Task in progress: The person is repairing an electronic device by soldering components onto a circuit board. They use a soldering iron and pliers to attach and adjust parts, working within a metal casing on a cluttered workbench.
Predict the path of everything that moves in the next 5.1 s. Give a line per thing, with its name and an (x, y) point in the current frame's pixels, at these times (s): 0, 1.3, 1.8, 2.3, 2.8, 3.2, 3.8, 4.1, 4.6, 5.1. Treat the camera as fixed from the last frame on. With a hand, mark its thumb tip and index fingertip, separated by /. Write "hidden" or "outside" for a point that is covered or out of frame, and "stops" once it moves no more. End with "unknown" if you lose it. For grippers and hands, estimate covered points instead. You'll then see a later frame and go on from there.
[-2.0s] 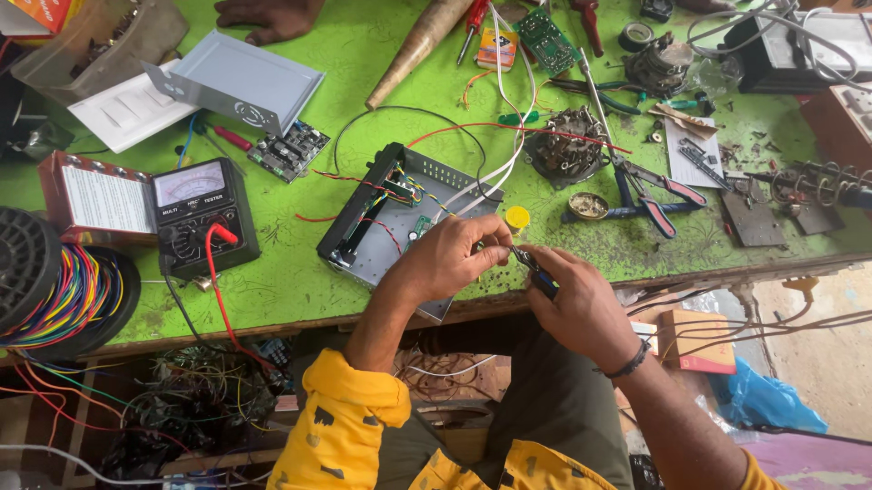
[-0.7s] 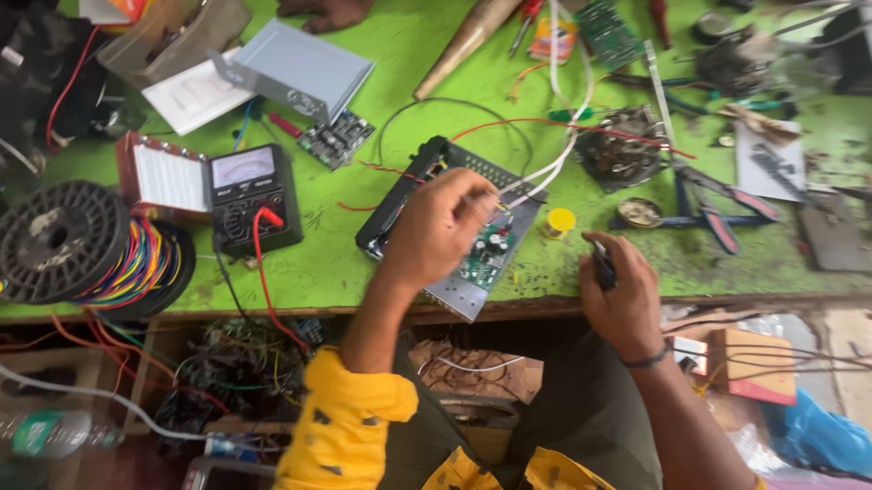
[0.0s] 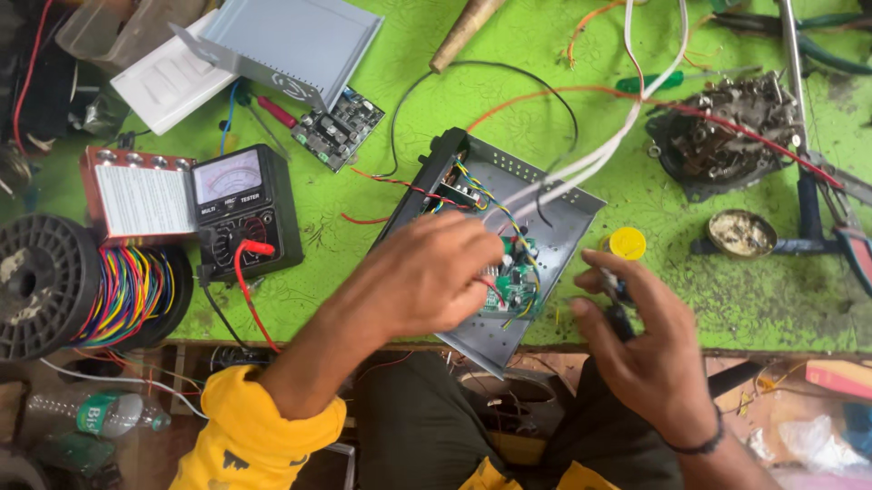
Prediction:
blue-handled wire cutters: (617, 306) (618, 331) (579, 341) (575, 344) (570, 338) (568, 338) (578, 346) (575, 344) (574, 343) (568, 341)
green circuit board with white cables: (507, 282) (533, 286) stops
left hand: (482, 283)/(482, 263) (504, 329)/(551, 257) (526, 335)/(531, 253) (525, 336)/(530, 254) (527, 339)/(528, 252) (527, 340)/(531, 249) (518, 339)/(529, 255) stops
right hand: (572, 304)/(587, 255) (592, 350)/(599, 283) (579, 361)/(569, 300) (573, 365)/(567, 300) (570, 362)/(567, 297) (570, 361)/(567, 300) (572, 365)/(563, 300) (569, 365)/(562, 306) (569, 363)/(562, 304) (556, 357)/(561, 300)

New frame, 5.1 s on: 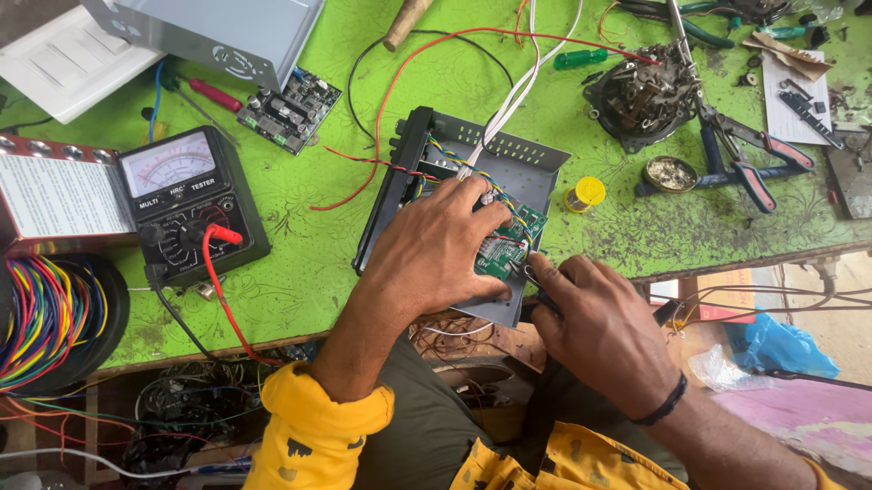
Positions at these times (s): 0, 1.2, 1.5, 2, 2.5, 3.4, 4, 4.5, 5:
blue-handled wire cutters: (545, 291) (557, 275) (557, 272) (556, 273) (557, 277) (553, 276) (550, 278) (656, 311) (653, 311)
green circuit board with white cables: (505, 244) (508, 233) (507, 235) (507, 235) (508, 236) (507, 238) (507, 236) (455, 204) (428, 210)
twisted yellow and dark wires: (495, 188) (495, 188) (495, 188) (495, 188) (495, 188) (495, 188) (495, 188) (432, 201) (384, 211)
left hand: (503, 293)/(504, 211) (513, 286)/(500, 206) (510, 284)/(500, 208) (511, 286)/(501, 207) (509, 287)/(499, 208) (510, 285)/(500, 212) (510, 283)/(500, 212) (422, 248)/(436, 193) (377, 256)/(395, 187)
right hand: (537, 309)/(533, 256) (552, 303)/(548, 244) (551, 305)/(544, 244) (545, 307)/(541, 248) (545, 305)/(540, 247) (546, 300)/(539, 244) (540, 299)/(532, 239) (671, 283)/(631, 292) (667, 282)/(626, 292)

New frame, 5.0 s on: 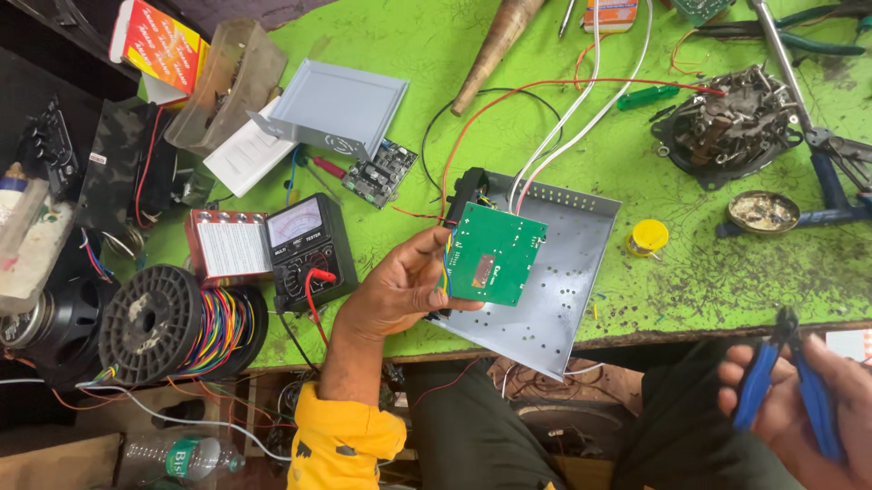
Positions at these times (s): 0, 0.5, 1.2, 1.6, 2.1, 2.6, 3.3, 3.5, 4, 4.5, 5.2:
blue-handled wire cutters: (788, 374) (694, 280) (713, 252) (725, 254) stops
green circuit board with white cables: (493, 255) (550, 281) (550, 259) stops
small round flux tin: (763, 212) (763, 212) (763, 212) (763, 212) (858, 191) (616, 302) (607, 311) (605, 312) (609, 311) (600, 321) (599, 323)
twisted yellow and dark wires: (447, 259) (549, 241) (516, 234) (522, 251) stops
left hand: (440, 298)/(461, 235) (540, 334)/(558, 285) (543, 277)/(547, 264) (569, 315)/(568, 289) (578, 310)/(578, 300) (588, 313)/(586, 298) (579, 310)/(575, 311) (579, 308)/(573, 308) (579, 309)/(573, 309) (571, 300)/(564, 305) (571, 299)/(566, 299)
right hand: (814, 338)/(756, 346) (670, 288)/(697, 247) (693, 258)/(709, 233) (843, 209)/(867, 189) (784, 214)/(870, 161) (613, 333)/(630, 267) (603, 345)/(618, 277) (599, 350)/(615, 279) (605, 349)/(621, 277) (592, 361)/(616, 281) (592, 365)/(622, 281)

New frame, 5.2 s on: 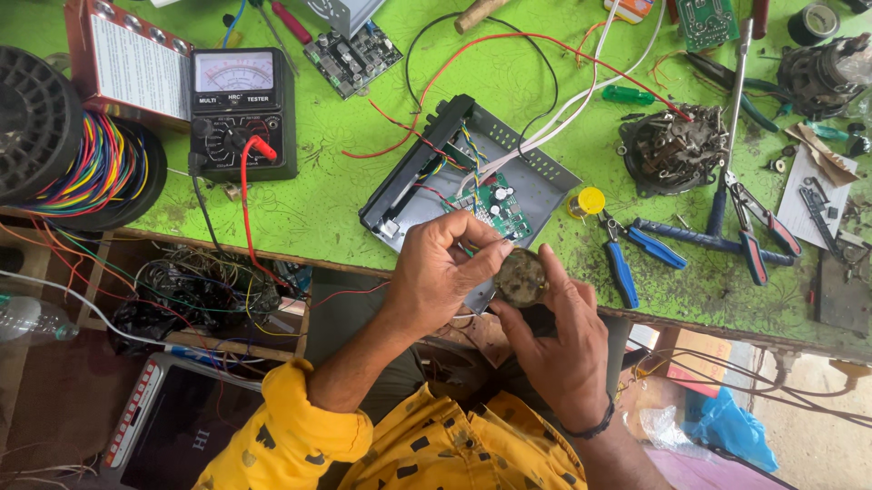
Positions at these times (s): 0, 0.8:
small round flux tin: (519, 276) (700, 267)
right hand: (497, 310)/(549, 246) (663, 262)/(722, 252)

